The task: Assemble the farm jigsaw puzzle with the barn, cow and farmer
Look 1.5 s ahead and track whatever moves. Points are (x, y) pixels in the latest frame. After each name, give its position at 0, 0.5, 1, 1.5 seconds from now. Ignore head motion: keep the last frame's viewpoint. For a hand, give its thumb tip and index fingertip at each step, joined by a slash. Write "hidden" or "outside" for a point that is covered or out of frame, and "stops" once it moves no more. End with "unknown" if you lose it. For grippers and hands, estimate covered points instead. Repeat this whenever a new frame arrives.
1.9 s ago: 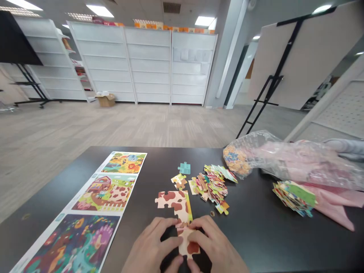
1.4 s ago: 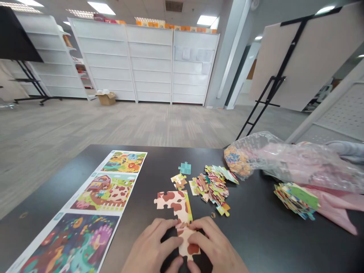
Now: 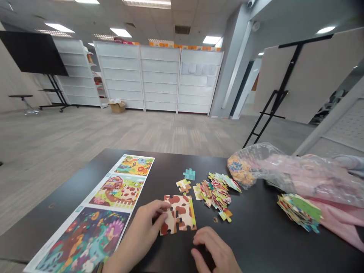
cream cow-spot puzzle piece: (168, 222) (175, 229) (173, 224) (171, 223)
left hand: (166, 213)/(171, 211) (175, 236)/(184, 220) (171, 230)/(181, 217) (164, 232)/(170, 211)
right hand: (199, 251)/(195, 251) (201, 251)/(193, 249) (196, 248)/(185, 236) (187, 246)/(187, 235)

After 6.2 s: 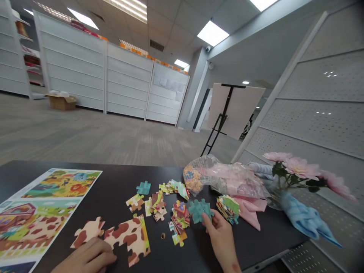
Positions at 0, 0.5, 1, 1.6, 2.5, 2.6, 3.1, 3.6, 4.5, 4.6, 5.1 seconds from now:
red barn door puzzle piece: (200, 210) (191, 218) (193, 222) stops
sky and red roof puzzle piece: hidden hidden hidden hidden (107, 195) (104, 194) (114, 192) (115, 188) stops
pale blue and green puzzle piece: hidden hidden hidden (177, 200) (121, 192) (110, 204) (124, 179) stops
pink and yellow patterned puzzle piece: hidden hidden hidden hidden hidden hidden hidden hidden (153, 180) (153, 181) (141, 179)
right hand: (202, 215)/(201, 216) (202, 233)/(195, 225) (174, 191)/(175, 185) (181, 207)/(177, 190) (131, 192)/(121, 195) (124, 203)/(111, 208) (133, 178)/(131, 176) (157, 208)/(151, 205) (153, 205)/(151, 190) (153, 196)/(153, 189) (141, 183)/(141, 180)

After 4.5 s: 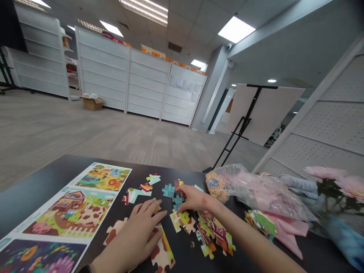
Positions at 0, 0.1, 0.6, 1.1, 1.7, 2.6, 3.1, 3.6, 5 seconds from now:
mint green puzzle piece: hidden hidden hidden hidden hidden (162, 211) (136, 212) (133, 212) (133, 212)
light blue grass puzzle piece: hidden hidden hidden hidden hidden (183, 215) (193, 203) (183, 215) (183, 215)
pink and yellow patterned puzzle piece: (179, 185) (179, 185) (167, 182) (168, 187) stops
brown and green fence puzzle piece: hidden hidden hidden (170, 197) (168, 205) stops
left hand: (158, 234)/(168, 217) (162, 247)/(174, 229) (179, 247)/(186, 225) (176, 239)/(179, 236) (170, 235)/(178, 233) (163, 212)/(169, 209) (126, 224)/(142, 204) (131, 209)/(139, 197) outside/(220, 258)
right hand: (178, 210)/(176, 195) (178, 201)/(178, 193) (167, 186)/(166, 183) (175, 197)/(174, 202) (206, 210)/(199, 198) (185, 206)/(178, 197) (195, 207)/(193, 200) (193, 194)/(192, 190) (217, 220)/(213, 214)

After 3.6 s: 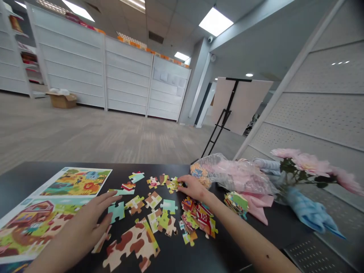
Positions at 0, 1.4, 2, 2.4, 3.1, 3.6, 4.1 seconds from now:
red barn door puzzle piece: (205, 220) (205, 220) (205, 220) (205, 220) hidden hidden (217, 219)
farmer puzzle piece: hidden hidden (186, 245) (190, 248) (192, 262) (187, 262) (187, 262)
pink pig and grass puzzle piece: hidden (197, 229) (195, 248) (203, 234) (205, 231) stops
left hand: (110, 210)/(121, 196) (193, 257)/(201, 238) (176, 266)/(186, 271) (185, 269)/(190, 264) outside/(192, 260) (180, 269)/(189, 252) (202, 221)/(205, 203)
right hand: (177, 186)/(177, 182) (199, 206)/(196, 201) (202, 264)/(201, 242) (208, 244)/(206, 237) (217, 246)/(213, 223) (199, 234)/(197, 215) (226, 204)/(217, 197)

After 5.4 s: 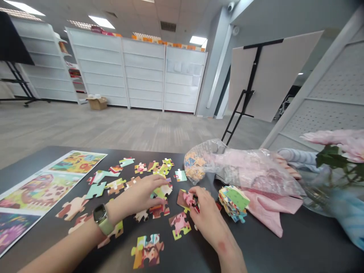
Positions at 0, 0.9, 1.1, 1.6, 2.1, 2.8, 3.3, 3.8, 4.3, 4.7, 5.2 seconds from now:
cream cow-spot puzzle piece: (73, 208) (73, 208) (73, 208) (73, 208) (76, 205) (68, 214) (64, 213) (66, 209) (66, 214) (72, 221) (70, 223)
joined cow puzzle section: (85, 221) (85, 221) (85, 221) (98, 215) (107, 212) (109, 213) (114, 212) stops
pink and brown puzzle piece: (186, 199) (70, 236) (49, 244) (51, 246) (63, 244) (63, 244) (63, 244) (54, 254) (1, 268) stops
left hand: (161, 201)/(171, 185) (60, 224)/(72, 220) (37, 237)/(51, 230) (45, 237)/(50, 235) (75, 213)/(82, 194) (53, 222)/(75, 202) (59, 219)/(74, 203) (56, 250)/(66, 248) (51, 230)/(81, 203) (71, 230)/(73, 225) (74, 231)/(87, 209)
right hand: (196, 207)/(187, 198) (130, 239)/(121, 219) (140, 222)/(134, 208) (115, 238)/(105, 226) (117, 239)/(111, 219) (114, 240)/(108, 223) (114, 239)/(110, 222) (115, 240)/(111, 223) stops

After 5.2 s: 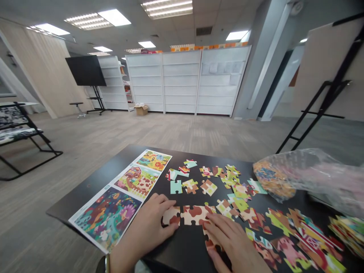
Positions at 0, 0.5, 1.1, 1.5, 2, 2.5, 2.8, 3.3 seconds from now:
cream cow-spot puzzle piece: (172, 216) (174, 216) (177, 215) (177, 214) (178, 213) (177, 212) (177, 211) (170, 208)
left hand: (174, 224)/(178, 206) (175, 220)/(179, 213) (180, 220)/(185, 215) (179, 222)/(187, 211) (180, 220)/(186, 210) (180, 220)/(185, 211) (180, 219)/(185, 210) (172, 216)/(178, 208)

